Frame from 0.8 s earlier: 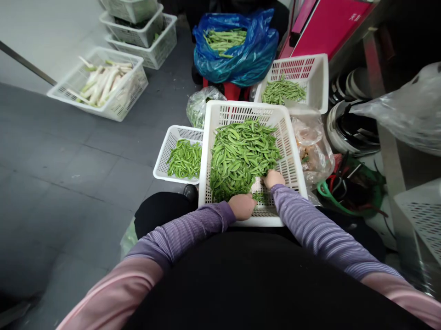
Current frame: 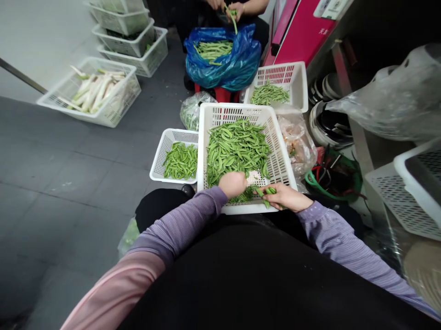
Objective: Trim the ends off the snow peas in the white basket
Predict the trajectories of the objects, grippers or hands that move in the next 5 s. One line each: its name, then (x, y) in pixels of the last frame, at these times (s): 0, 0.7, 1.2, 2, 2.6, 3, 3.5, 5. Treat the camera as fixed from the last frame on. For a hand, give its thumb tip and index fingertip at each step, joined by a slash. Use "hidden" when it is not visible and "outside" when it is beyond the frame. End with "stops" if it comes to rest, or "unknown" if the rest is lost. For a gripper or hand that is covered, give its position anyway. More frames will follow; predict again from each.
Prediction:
handful of green snow peas: (267, 193) (273, 187) (272, 190) (271, 193) (280, 203) (267, 192) (263, 165) (273, 188)
left hand: (244, 180)/(241, 183) (256, 189)/(257, 197) (246, 191)/(241, 193) (260, 197)/(259, 195) (254, 190)/(259, 182) (260, 196)/(255, 202) (244, 197)/(247, 194) (253, 198)/(249, 203)
right hand: (262, 201)/(255, 197) (260, 183)/(259, 189) unknown

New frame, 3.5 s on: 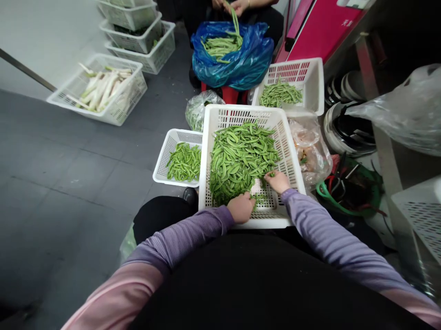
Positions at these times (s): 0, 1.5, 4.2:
handful of green snow peas: (271, 173) (283, 205) (311, 244)
left hand: (249, 210)/(252, 206) (259, 214)/(255, 218) (255, 202)/(251, 201)
right hand: (263, 174)/(266, 176) (269, 206)/(271, 198) (293, 236)/(292, 232)

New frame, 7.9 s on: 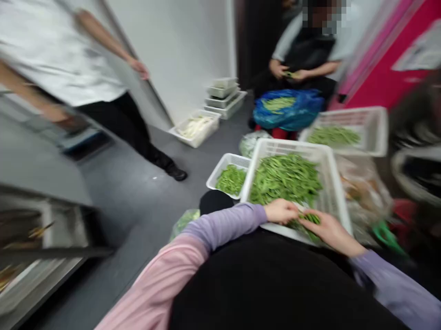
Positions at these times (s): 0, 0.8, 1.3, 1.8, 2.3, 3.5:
handful of green snow peas: (311, 220) (313, 226) (314, 229) (307, 217) (305, 217) (330, 215)
left hand: (301, 220)/(303, 226) (279, 217)/(278, 220) (295, 223)/(295, 227) (289, 213)/(291, 219) (287, 212)/(287, 215) (289, 216)/(298, 207)

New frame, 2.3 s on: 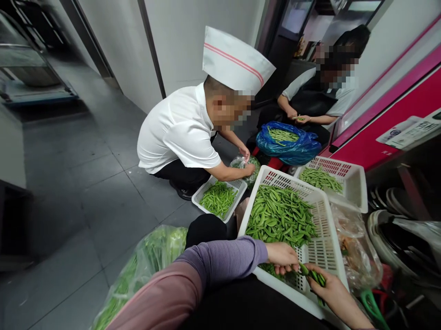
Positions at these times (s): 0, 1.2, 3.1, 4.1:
handful of green snow peas: (314, 276) (352, 288) hidden hidden
left hand: (295, 265)/(296, 271) (295, 270)/(303, 257) unknown
right hand: (308, 277)/(300, 269) (339, 268)/(339, 271) (296, 219)/(297, 221) (301, 260)/(305, 266)

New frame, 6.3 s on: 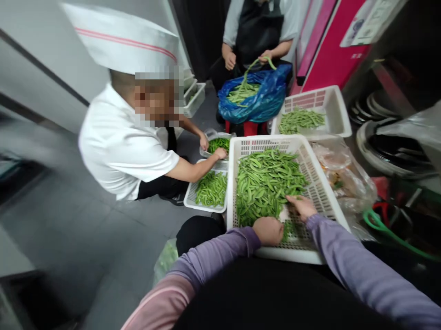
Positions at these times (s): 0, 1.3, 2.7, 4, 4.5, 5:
handful of green snow peas: hidden (332, 221) hidden (317, 222) (313, 221) (309, 221)
left hand: (280, 230)/(279, 232) (293, 232)/(287, 234) (281, 235)/(284, 237) (282, 225)/(292, 227) (288, 246)/(282, 252) (286, 230)/(282, 237)

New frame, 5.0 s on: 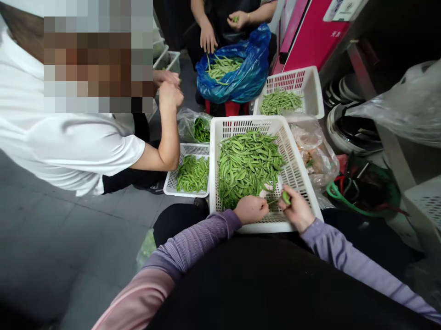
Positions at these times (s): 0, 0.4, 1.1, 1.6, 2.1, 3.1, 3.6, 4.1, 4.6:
handful of green snow peas: (285, 197) (283, 199) (278, 203) (297, 215) (283, 208) (277, 204) (283, 202) (289, 205) (283, 196)
left hand: (266, 207)/(262, 214) (259, 216)/(264, 212) (273, 213)/(269, 213) (255, 191)/(258, 188) (268, 207)/(267, 215) (266, 203)/(268, 209) (262, 205)/(260, 210) (268, 211)/(269, 219) (265, 206)/(267, 210)
right hand: (282, 185)/(285, 194) (272, 184)/(273, 184) (269, 195)/(275, 200) (280, 206)/(283, 205) (270, 211)/(276, 216) (278, 205)/(266, 201) (275, 202)/(269, 200) (281, 208)/(275, 205) (280, 195)/(274, 194)

